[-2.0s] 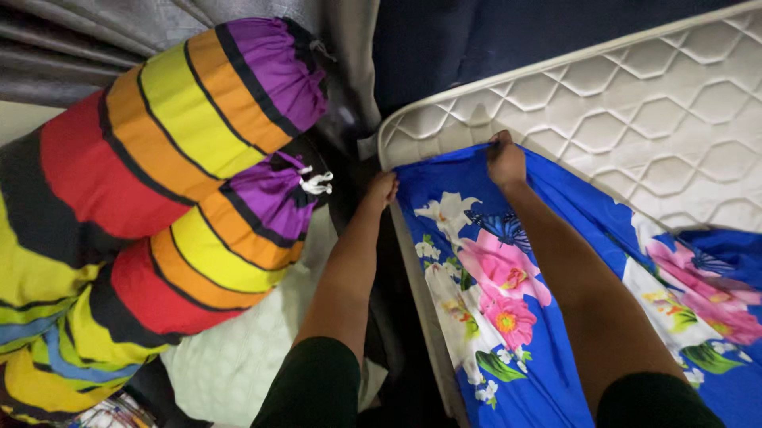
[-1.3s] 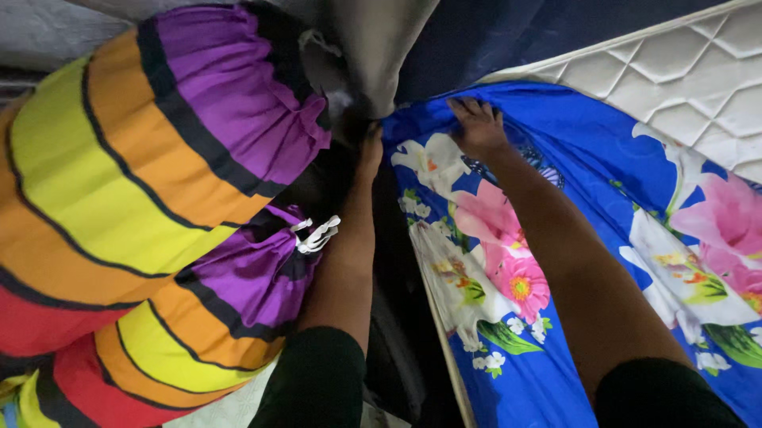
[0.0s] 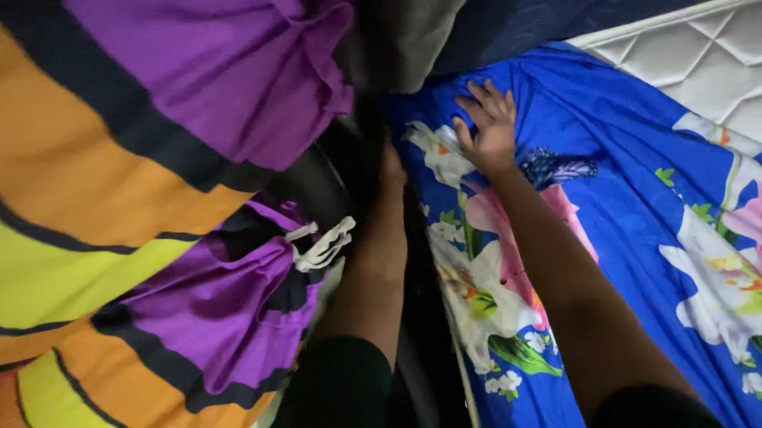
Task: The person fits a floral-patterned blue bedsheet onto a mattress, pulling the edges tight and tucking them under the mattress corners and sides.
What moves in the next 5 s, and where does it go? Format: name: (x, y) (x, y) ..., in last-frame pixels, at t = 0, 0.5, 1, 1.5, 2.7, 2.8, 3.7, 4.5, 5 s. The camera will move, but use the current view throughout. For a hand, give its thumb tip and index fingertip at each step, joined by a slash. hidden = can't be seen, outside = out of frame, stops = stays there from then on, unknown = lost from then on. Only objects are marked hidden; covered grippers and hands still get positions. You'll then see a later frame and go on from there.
blue floral bedsheet: (607, 232) (615, 238) (610, 242) (614, 229) (560, 223) (572, 222) (648, 282) outside outside
left hand: (383, 132)/(384, 127) (376, 137)/(381, 130) (374, 125)/(381, 120) (379, 120)/(389, 117) (389, 133)/(402, 128) (388, 129)/(401, 125) (420, 239)/(408, 243) (483, 371)/(471, 364) (463, 424)/(463, 401)
right hand: (455, 128)/(457, 109) (453, 106)/(454, 79) (526, 201)/(531, 181) (510, 148)/(528, 108) (504, 67)/(518, 67) (511, 65)/(529, 74) (604, 324)/(588, 305) outside outside

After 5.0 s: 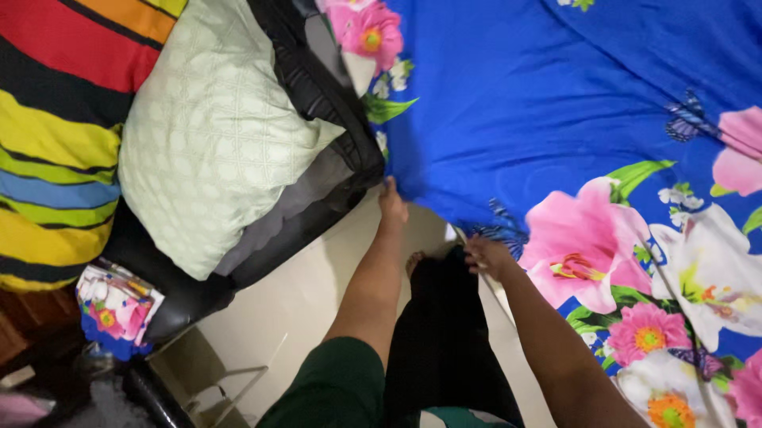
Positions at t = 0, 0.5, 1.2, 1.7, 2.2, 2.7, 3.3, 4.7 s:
blue floral bedsheet: (577, 155) (606, 203) (631, 277) (605, 306) (588, 324) (580, 334) (614, 380) (592, 372)
left hand: (396, 169)/(402, 172) (415, 217)/(420, 211) (443, 258)/(447, 252) (444, 296)/(439, 289) (488, 329)/(494, 328) (500, 343)/(500, 343) (508, 358)/(510, 358) outside
right hand: (472, 233)/(465, 239) (535, 285)/(519, 278) (583, 346)/(572, 327) (558, 383)/(552, 372) (584, 408)/(581, 390) outside outside outside

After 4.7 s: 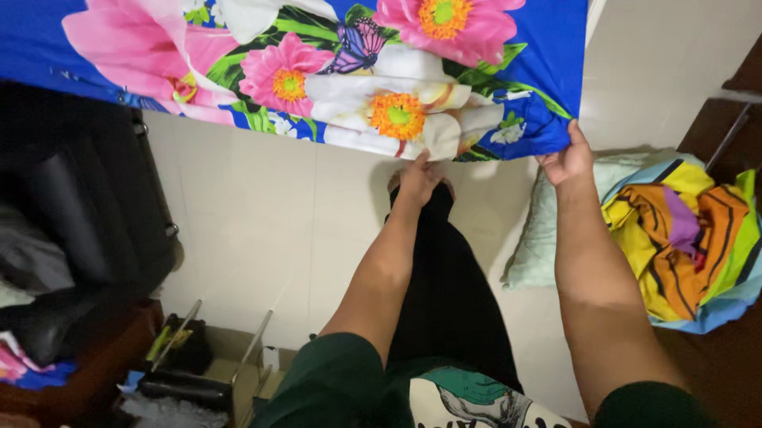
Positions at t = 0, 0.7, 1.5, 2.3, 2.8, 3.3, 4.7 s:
blue floral bedsheet: (333, 65) (408, 85) (471, 94) (472, 87) (469, 84) (468, 75) outside
white quilted mattress: (593, 18) (508, 72) (439, 115) (457, 122) (465, 111) (468, 113) hidden
left hand: (423, 151)/(426, 149) (454, 145)/(462, 141) (460, 124)/(466, 118) (483, 125)/(490, 119) (482, 127)/(486, 125) (477, 130)/(483, 121) (511, 51)/(505, 47)
right hand: (574, 120)/(553, 114) (609, 106)/(589, 97) (562, 76)/(551, 76) (547, 76)/(535, 83) (532, 84)/(522, 90) (570, 75)/(560, 76) outside

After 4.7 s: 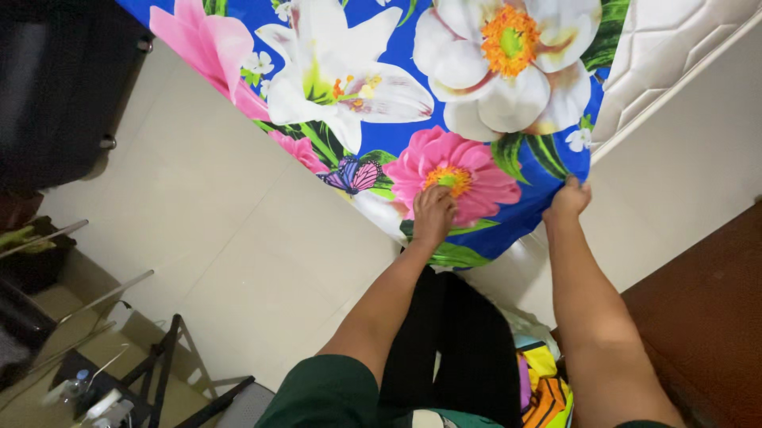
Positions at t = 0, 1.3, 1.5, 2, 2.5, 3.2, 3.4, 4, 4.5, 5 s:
blue floral bedsheet: (405, 101) (437, 55) (429, 20) outside outside outside outside outside outside hidden
left hand: (457, 210)/(454, 205) (714, 127)/(670, 112) (741, 101)/(720, 88) outside outside outside outside outside unknown
right hand: (571, 168)/(568, 164) (745, 164)/(709, 148) outside/(749, 121) outside outside outside outside unknown

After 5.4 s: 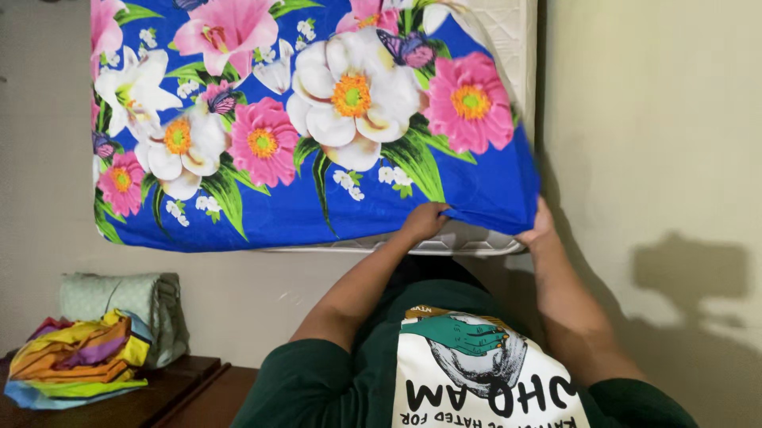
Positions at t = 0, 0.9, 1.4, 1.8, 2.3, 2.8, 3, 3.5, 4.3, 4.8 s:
blue floral bedsheet: (298, 125) (297, 116) (244, 162) (255, 181) (274, 194) (282, 189) (283, 186) (276, 180) (236, 171) (195, 173)
white quilted mattress: (500, 42) (500, 42) (500, 42) (500, 42) (385, 172) (390, 191) (393, 187) (378, 157) (346, 121) (346, 121)
left hand: (447, 217)/(451, 212) (438, 233)/(439, 218) (393, 245)/(398, 235) (382, 261)/(391, 251) (419, 256)/(423, 251) (417, 258)/(423, 254) (416, 257)/(422, 254) (414, 257)/(421, 254) (377, 224)/(373, 225) (344, 237)/(342, 231)
right hand: (533, 188)/(512, 184) (524, 213)/(533, 208) (411, 261)/(416, 259) (400, 259)/(396, 265) (404, 257)/(402, 259) (413, 262)/(412, 262) (414, 264)/(413, 264) (413, 264)/(412, 263) (381, 236)/(388, 229) (350, 228)/(342, 239)

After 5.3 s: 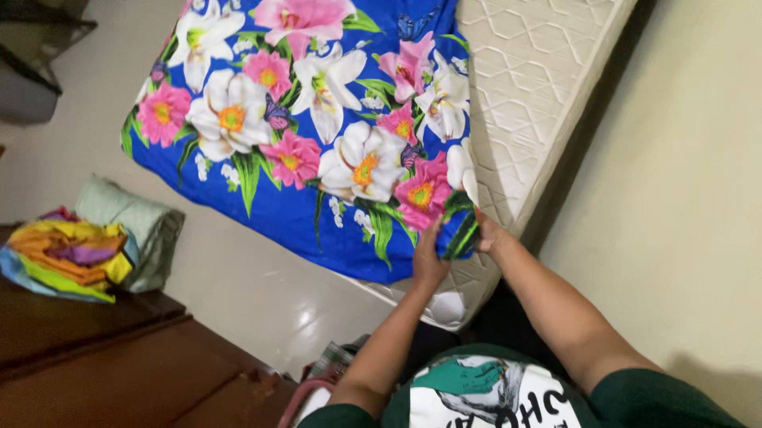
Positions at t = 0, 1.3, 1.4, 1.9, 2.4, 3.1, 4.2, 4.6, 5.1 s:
blue floral bedsheet: (316, 113) (327, 120) (324, 115) (357, 101) (331, 111) (328, 32) outside outside outside
left hand: (446, 245)/(439, 212) (484, 198)/(486, 178) (483, 199)/(487, 182) (400, 221)/(395, 215) (463, 214)/(438, 181) (464, 125)/(466, 128) outside outside outside
right hand: (477, 203)/(447, 208) (480, 151)/(462, 160) (492, 122)/(469, 132) (604, 25)/(574, 17) (476, 156)/(467, 158) outside outside outside outside

